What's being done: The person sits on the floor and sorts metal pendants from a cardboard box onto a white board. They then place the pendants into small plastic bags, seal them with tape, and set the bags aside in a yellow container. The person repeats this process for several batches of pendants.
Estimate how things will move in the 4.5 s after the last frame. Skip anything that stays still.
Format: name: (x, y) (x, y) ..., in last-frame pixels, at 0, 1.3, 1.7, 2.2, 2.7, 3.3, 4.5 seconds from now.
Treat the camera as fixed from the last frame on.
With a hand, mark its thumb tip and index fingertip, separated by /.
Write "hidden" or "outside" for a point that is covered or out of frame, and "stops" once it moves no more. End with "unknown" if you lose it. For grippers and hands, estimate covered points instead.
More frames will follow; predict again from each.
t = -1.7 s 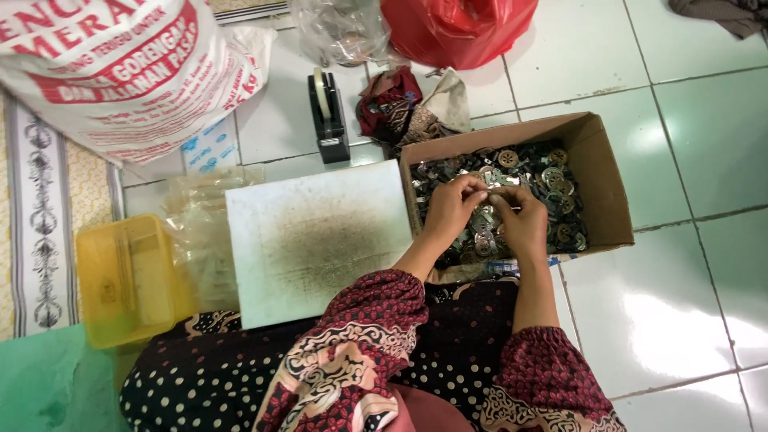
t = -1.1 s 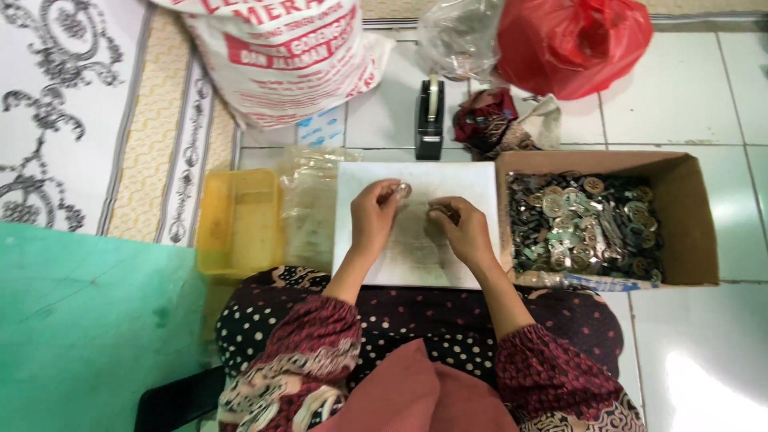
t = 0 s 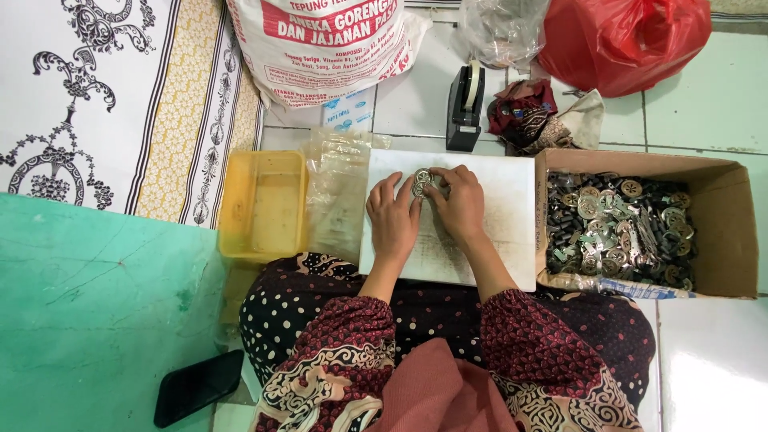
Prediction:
round silver metal pendant: hidden hidden hidden (595, 206) (610, 213) (407, 211) (413, 211)
round silver metal pendant: hidden hidden hidden (608, 209) (650, 229) (444, 203) (422, 196)
left hand: (417, 199)/(411, 179) (486, 202)/(487, 183) (587, 223)/(593, 194) (607, 202)/(611, 197) (624, 211)/(622, 209) (401, 211)/(402, 207) (405, 209)/(404, 207)
right hand: (424, 190)/(432, 172) (535, 202)/(539, 183) (589, 217)/(608, 199) (613, 210)/(619, 204) (653, 228)/(661, 225) (449, 202)/(452, 194) (425, 202)/(435, 191)

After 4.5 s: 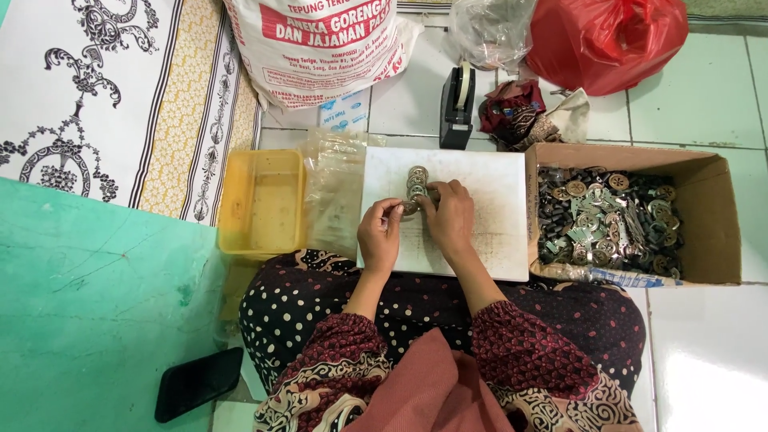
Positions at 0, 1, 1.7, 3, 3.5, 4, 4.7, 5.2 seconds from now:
left hand: (400, 204)/(399, 202) (413, 204)/(411, 202) (420, 204)/(417, 199) (518, 229)/(523, 211) (578, 202)/(594, 184) (569, 201)/(573, 193) (612, 192)/(607, 185) (608, 192)/(606, 188)
right hand: (420, 199)/(429, 188) (449, 176)/(447, 170) (428, 198)/(431, 186) (551, 183)/(557, 175) (590, 227)/(598, 214) (607, 215)/(610, 207) (624, 211)/(619, 204) (641, 209)/(642, 201)

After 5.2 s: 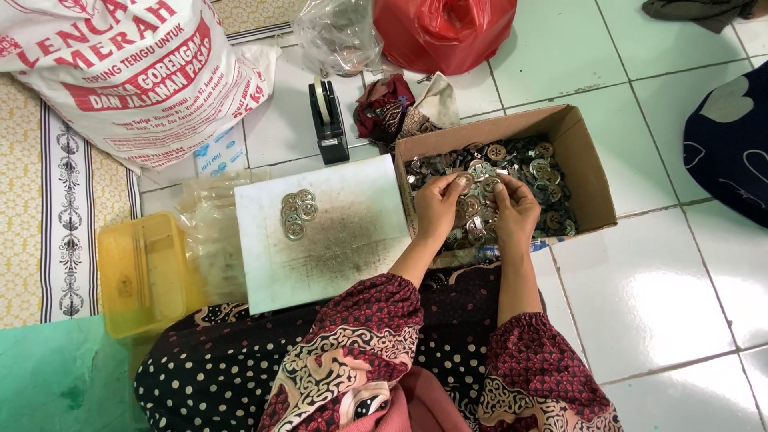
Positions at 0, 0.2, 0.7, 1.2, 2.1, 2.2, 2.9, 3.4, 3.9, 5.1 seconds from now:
round silver metal pendant: (492, 185) (488, 185) (364, 209) (301, 218) (303, 220) (303, 220) (303, 220) hidden hidden hidden
round silver metal pendant: (463, 181) (454, 199) (308, 249) (301, 250) (311, 231) stops
left hand: (461, 178)/(461, 173) (446, 200)/(453, 191) (295, 252)/(295, 250) (287, 251)/(287, 251) (274, 249)/(268, 236) (273, 251)/(271, 235) (288, 250)/(286, 235) (452, 215)/(455, 197) (449, 210)/(452, 201) (279, 255)/(272, 247)
right hand: (500, 184)/(500, 176) (497, 186)/(498, 179) (368, 209)/(369, 200) (302, 216)/(304, 212) (308, 237)/(306, 225) (307, 233)/(305, 223) (319, 228)/(317, 217) (475, 201)/(474, 188) (478, 211)/(475, 197) (356, 227)/(354, 217)

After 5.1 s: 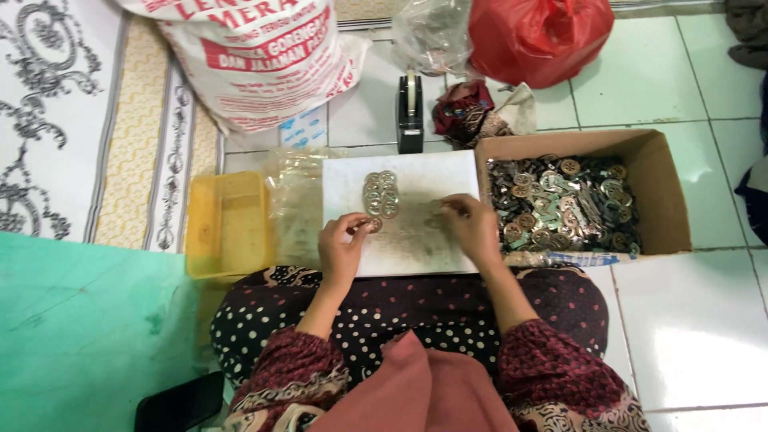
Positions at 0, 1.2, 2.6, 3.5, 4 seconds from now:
round bronze metal pendant: (440, 206) (390, 214) (390, 213) (390, 213) hidden
left hand: (370, 225)/(365, 217) (374, 221)/(367, 208) (527, 218)/(529, 214) (366, 223)/(364, 215) (368, 221)/(364, 214)
right hand: (442, 212)/(441, 202) (388, 224)/(393, 207) (539, 213)/(547, 208) (392, 217)/(393, 211) (389, 216)/(391, 211)

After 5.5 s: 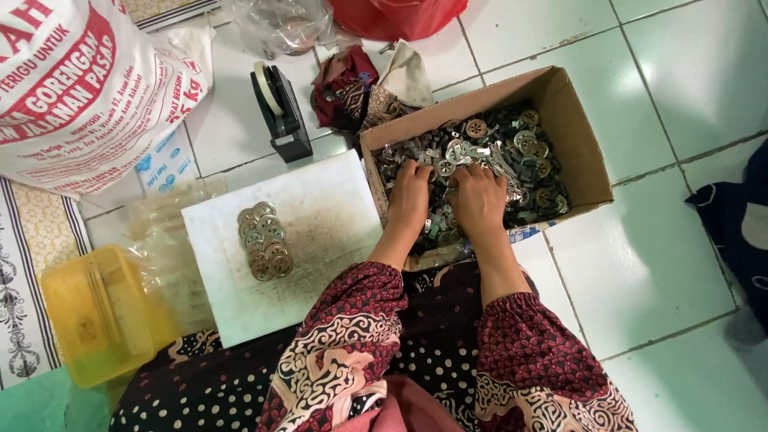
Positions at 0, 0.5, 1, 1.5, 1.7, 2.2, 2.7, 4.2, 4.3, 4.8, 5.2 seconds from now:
round silver metal pendant: hidden hidden (443, 167) (449, 164) (442, 161) (276, 281) (262, 287) stops
round bronze metal pendant: hidden (457, 170) (459, 166) (464, 165) (465, 162) (357, 232) (281, 277) stops
left hand: (423, 186)/(426, 169) (435, 161)/(436, 163) (445, 166)/(446, 161) (443, 164)/(447, 158) (434, 163)/(439, 154) (263, 296)/(257, 286) (236, 301)/(234, 293) (424, 206)/(422, 182) (430, 191)/(427, 172) (417, 172)/(413, 170) (445, 164)/(450, 152)
right hand: (450, 199)/(454, 188) (456, 174)/(457, 167) (458, 168)/(456, 162) (472, 163)/(467, 157) (473, 161)/(473, 154) (356, 238)/(355, 227) (273, 281)/(271, 274) (451, 208)/(456, 193) (449, 209)/(453, 195) (451, 204)/(454, 189) (461, 172)/(462, 160)

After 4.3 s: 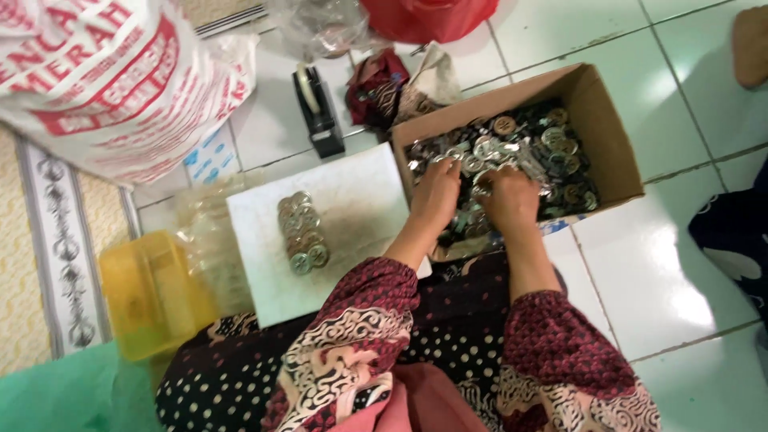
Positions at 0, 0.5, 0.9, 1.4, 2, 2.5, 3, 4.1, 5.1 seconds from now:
round silver metal pendant: hidden hidden (479, 148) (378, 241) (289, 273) (281, 272) (277, 273) (275, 276) hidden
round bronze metal pendant: hidden hidden (492, 157) (469, 176) (311, 265) (300, 266) (296, 266) stops
left hand: (459, 179)/(456, 162) (445, 165)/(441, 162) (475, 152)/(479, 140) (377, 240)/(378, 230) (286, 273)/(282, 264) (292, 279)/(275, 264) (289, 278)/(273, 266) (275, 281)/(255, 272) (204, 291)/(208, 274)
right hand: (476, 200)/(481, 185) (478, 195)/(481, 180) (490, 160)/(491, 148) (465, 178)/(465, 173) (308, 265)/(309, 256) (299, 278)/(297, 259) (294, 278)/(293, 258) (293, 274)/(294, 255) (216, 239)/(204, 231)

